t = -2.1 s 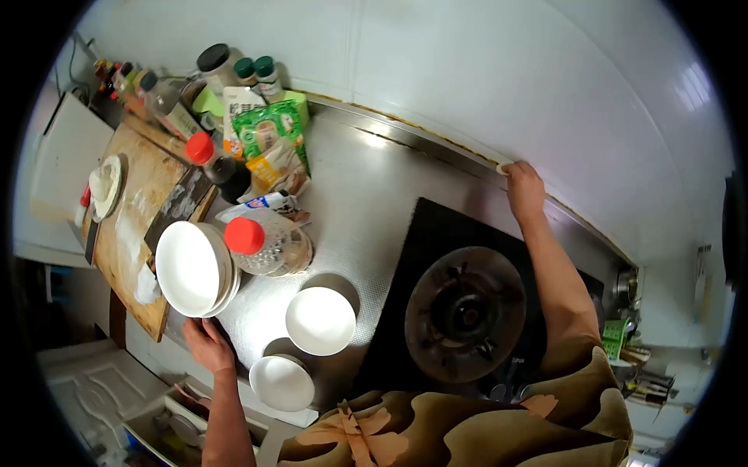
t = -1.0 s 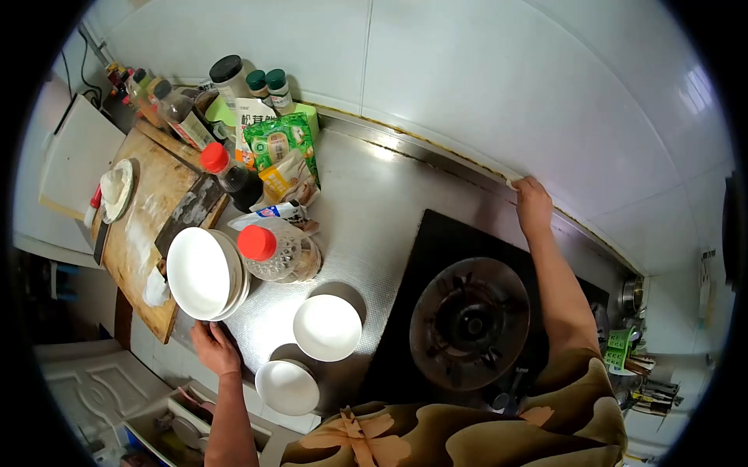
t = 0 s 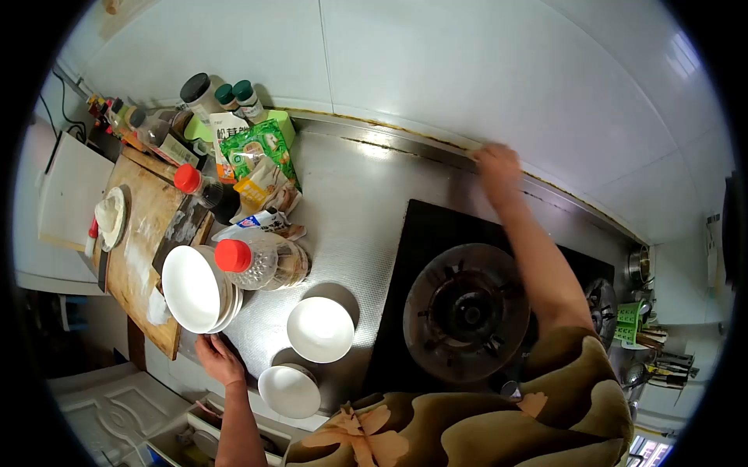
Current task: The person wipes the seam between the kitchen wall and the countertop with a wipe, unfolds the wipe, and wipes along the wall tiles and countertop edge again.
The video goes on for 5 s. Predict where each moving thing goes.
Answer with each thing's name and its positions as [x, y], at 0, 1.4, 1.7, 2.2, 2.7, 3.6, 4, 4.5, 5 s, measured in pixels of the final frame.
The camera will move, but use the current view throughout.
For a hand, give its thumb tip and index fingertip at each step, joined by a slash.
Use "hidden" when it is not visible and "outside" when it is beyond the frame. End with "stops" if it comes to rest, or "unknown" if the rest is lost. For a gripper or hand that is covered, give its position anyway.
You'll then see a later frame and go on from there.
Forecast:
crumpled white wipe: [472, 153] [462, 146] [404, 131] [304, 114] [304, 113] [457, 148] [312, 114] [524, 173] [356, 116]
right hand: [482, 158]/[475, 154] [470, 149]/[465, 142] [416, 129]/[405, 121] [310, 116]/[308, 107] [314, 119]/[311, 118] [460, 154]/[455, 149] [327, 124]/[327, 123] [530, 179]/[524, 171] [373, 131]/[370, 132]

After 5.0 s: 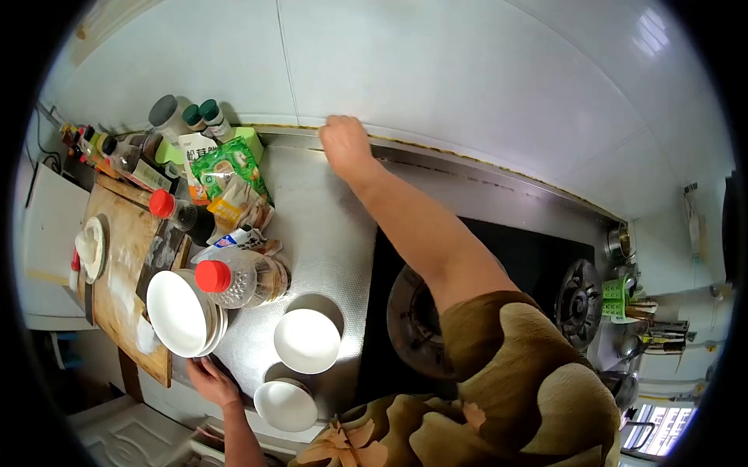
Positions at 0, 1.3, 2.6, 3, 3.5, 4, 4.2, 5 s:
crumpled white wipe: [321, 126] hidden [258, 129] [424, 148] [448, 153] [432, 149] [425, 148] [355, 131]
right hand: [339, 140]/[336, 141] [294, 136]/[292, 135] [274, 134]/[271, 134] [437, 157]/[429, 151] [458, 159]/[452, 157] [331, 140]/[329, 140] [435, 154]/[430, 150] [366, 143]/[364, 144]

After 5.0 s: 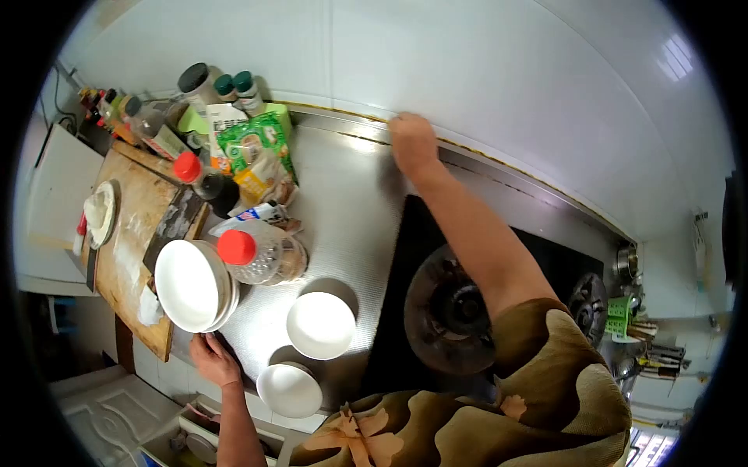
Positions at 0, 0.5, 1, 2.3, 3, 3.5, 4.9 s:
crumpled white wipe: [389, 120] [377, 120] [540, 186] [571, 193] [448, 145] [577, 198] [495, 186]
right hand: [399, 132]/[397, 134] [390, 131]/[386, 131] [548, 192]/[545, 188] [569, 194]/[573, 195] [459, 147]/[459, 144] [577, 200]/[578, 199] [502, 187]/[500, 187]

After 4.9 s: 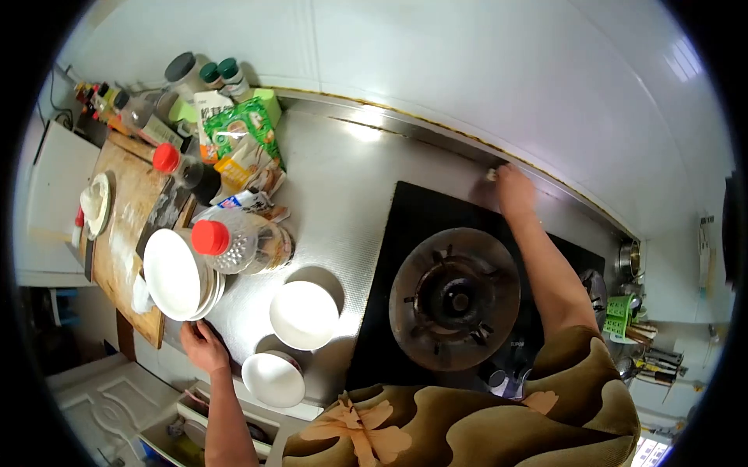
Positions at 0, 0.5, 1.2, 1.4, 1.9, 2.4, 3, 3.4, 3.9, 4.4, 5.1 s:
crumpled white wipe: [492, 174] [315, 121] [528, 185] [466, 163] [334, 125] [513, 181] [356, 129] [400, 142] [538, 191] [332, 121] [542, 194]
right hand: [500, 176]/[497, 176] [326, 124]/[324, 123] [529, 186]/[526, 186] [478, 165]/[476, 166] [350, 129]/[350, 129] [525, 186]/[522, 184] [369, 131]/[370, 134] [413, 144]/[408, 144] [537, 194]/[535, 194] [348, 127]/[346, 129] [541, 197]/[539, 195]

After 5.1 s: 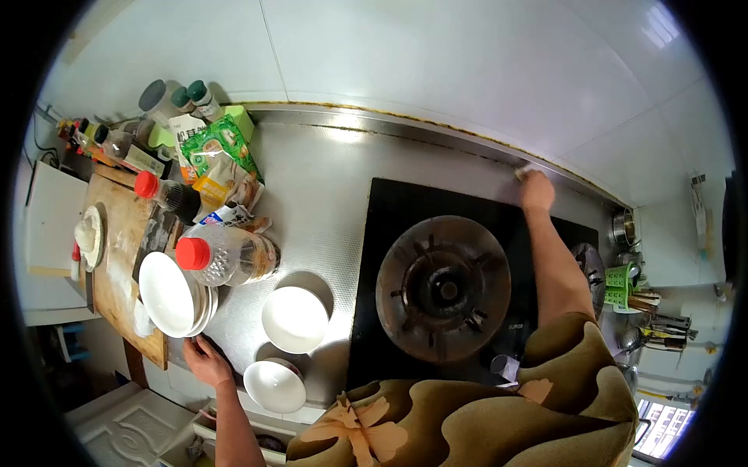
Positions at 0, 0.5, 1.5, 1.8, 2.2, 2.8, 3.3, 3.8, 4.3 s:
crumpled white wipe: [522, 173] [315, 150] [350, 131] [336, 125] [533, 175] [372, 144] [373, 144] [531, 150] [428, 123]
right hand: [522, 176]/[520, 175] [332, 145]/[332, 147] [362, 134]/[363, 135] [348, 136]/[346, 137] [535, 179]/[534, 177] [382, 141]/[381, 142] [383, 142]/[381, 144] [533, 155]/[531, 152] [437, 124]/[433, 124]

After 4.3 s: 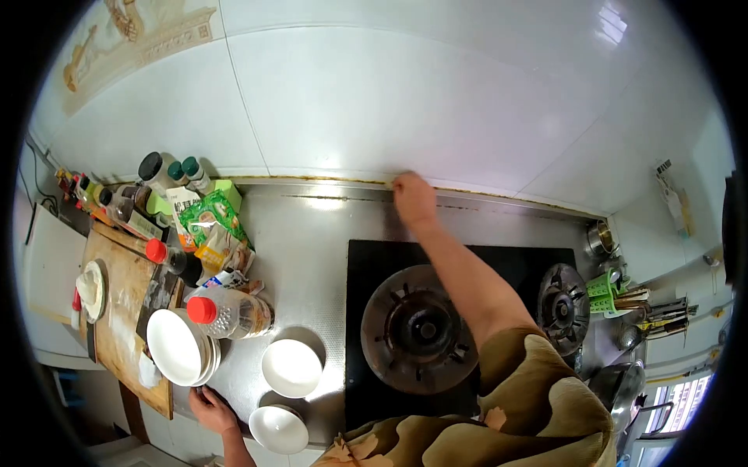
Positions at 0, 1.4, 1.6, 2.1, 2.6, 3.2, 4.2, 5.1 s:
crumpled white wipe: [392, 184] [404, 148] [511, 173] [405, 158] [390, 159] [450, 153] [461, 152] [455, 155]
right hand: [399, 184]/[397, 185] [412, 154]/[414, 149] [505, 173]/[507, 172] [411, 165]/[411, 160] [402, 160]/[403, 158] [453, 158]/[455, 157] stops

